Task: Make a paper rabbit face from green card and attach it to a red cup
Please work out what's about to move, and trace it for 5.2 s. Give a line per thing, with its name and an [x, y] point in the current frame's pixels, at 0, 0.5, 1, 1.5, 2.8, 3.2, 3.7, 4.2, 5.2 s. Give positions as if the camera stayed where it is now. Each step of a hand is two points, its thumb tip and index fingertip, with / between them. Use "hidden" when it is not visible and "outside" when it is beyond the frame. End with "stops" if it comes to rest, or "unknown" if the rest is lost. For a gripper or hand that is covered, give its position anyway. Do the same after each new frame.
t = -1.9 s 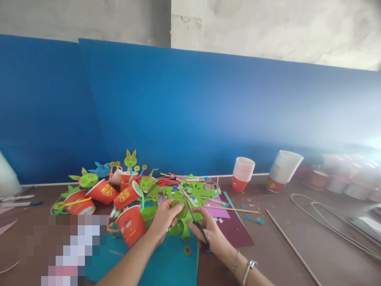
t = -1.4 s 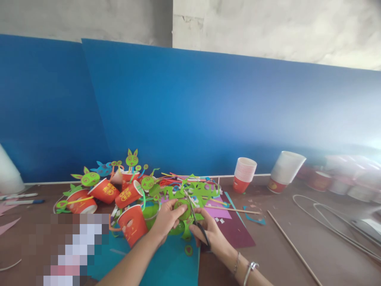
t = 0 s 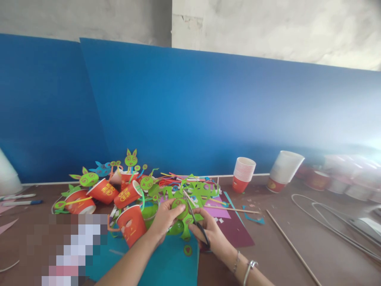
black-handled scissors: [195, 219] [194, 219] [194, 219] [194, 220] [202, 212] [199, 213] [205, 214] [196, 218] [197, 217]
round green rabbit face cutout: [180, 208] [181, 208] [181, 209] [179, 208] [191, 255] stops
green card sheet: [176, 227] [176, 227] [176, 227] [176, 227] [183, 214] [184, 215] [177, 201] [179, 202] [185, 207]
left hand: [188, 205]/[186, 207] [189, 206]/[188, 207] [188, 205]/[187, 208] [188, 207]/[186, 207] [180, 214]/[185, 205] [182, 222]/[183, 210] [176, 196]/[173, 197] [179, 199]/[174, 199] [189, 207]/[186, 208]
right hand: [185, 225]/[190, 217] [185, 227]/[190, 217] [185, 225]/[188, 227] [185, 225]/[189, 230] [199, 219]/[198, 209] [198, 223]/[195, 211] [195, 216]/[196, 209] [187, 226]/[188, 223] [188, 221]/[192, 223]

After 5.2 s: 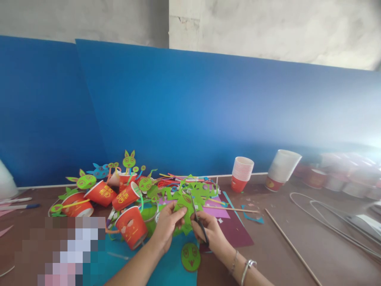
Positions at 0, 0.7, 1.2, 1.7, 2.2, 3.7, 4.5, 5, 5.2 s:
left hand: [189, 208]/[185, 209] [187, 205]/[183, 205] [183, 200]/[182, 208] [184, 201]/[181, 210] [184, 202]/[181, 210] [186, 204]/[183, 210] stops
right hand: [187, 222]/[191, 224] [187, 222]/[189, 223] [187, 222]/[189, 224] [187, 223]/[187, 223] [187, 223]/[187, 226] [189, 222]/[191, 208] [188, 222]/[191, 210] [188, 224]/[191, 213] [189, 224]/[190, 214]

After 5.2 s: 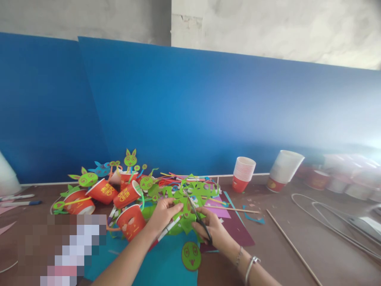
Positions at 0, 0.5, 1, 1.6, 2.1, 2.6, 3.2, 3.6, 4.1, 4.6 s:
black-handled scissors: [198, 216] [203, 214] [208, 208] [195, 221] stops
green card sheet: [186, 209] [191, 217] [194, 211] [175, 207] [175, 207] [175, 207] [175, 207] [175, 207] [175, 207] hidden
left hand: [185, 204]/[184, 209] [194, 222]/[185, 227] [195, 211]/[190, 216] [183, 200]/[181, 207] [188, 204]/[186, 210] [190, 207]/[191, 213] [190, 206]/[193, 212] [191, 208]/[193, 212] [191, 206]/[190, 215] [187, 203]/[181, 216]
right hand: [189, 223]/[191, 213] [193, 218]/[196, 211] [196, 214]/[202, 207] [186, 226]/[187, 224] [185, 227]/[186, 225] [187, 223]/[189, 224] [187, 223]/[190, 224] [188, 223]/[190, 224] [187, 222]/[190, 223] [187, 224]/[189, 227]

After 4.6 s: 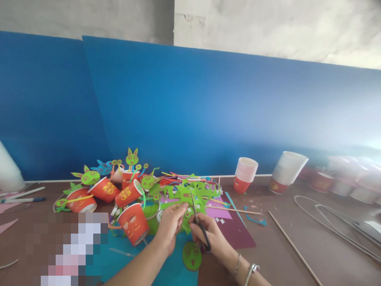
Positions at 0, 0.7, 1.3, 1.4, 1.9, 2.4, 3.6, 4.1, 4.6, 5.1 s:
left hand: [189, 203]/[182, 216] [189, 203]/[186, 206] [188, 202]/[185, 208] [188, 202]/[186, 208] [189, 204]/[186, 212] [189, 204]/[186, 211] [188, 203]/[184, 209] stops
right hand: [188, 224]/[190, 227] [188, 224]/[190, 227] [188, 224]/[189, 229] [187, 225]/[189, 229] [187, 225]/[189, 229] [187, 225]/[188, 229] [187, 224]/[189, 230] [187, 226]/[190, 231] [186, 225]/[191, 232] [186, 227]/[192, 234]

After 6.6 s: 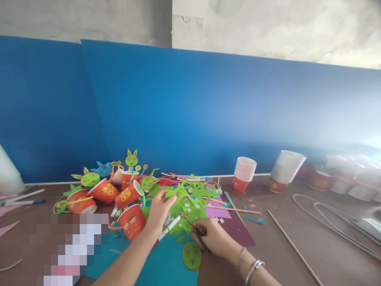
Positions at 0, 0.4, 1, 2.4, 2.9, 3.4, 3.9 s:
black-handled scissors: [196, 229] [195, 220] stops
green card sheet: [178, 199] [182, 199] [186, 206] [188, 209] stops
left hand: [177, 196]/[173, 197] [183, 201]/[178, 206] [188, 206]/[187, 215] [190, 208]/[186, 215] [190, 209]/[185, 214] [189, 208]/[184, 212] [189, 205]/[186, 214]
right hand: [194, 238]/[194, 240] [186, 227]/[190, 230] [187, 226]/[189, 226] [187, 224]/[191, 228] [187, 224]/[193, 228] [186, 225]/[192, 228] [187, 227]/[191, 229]

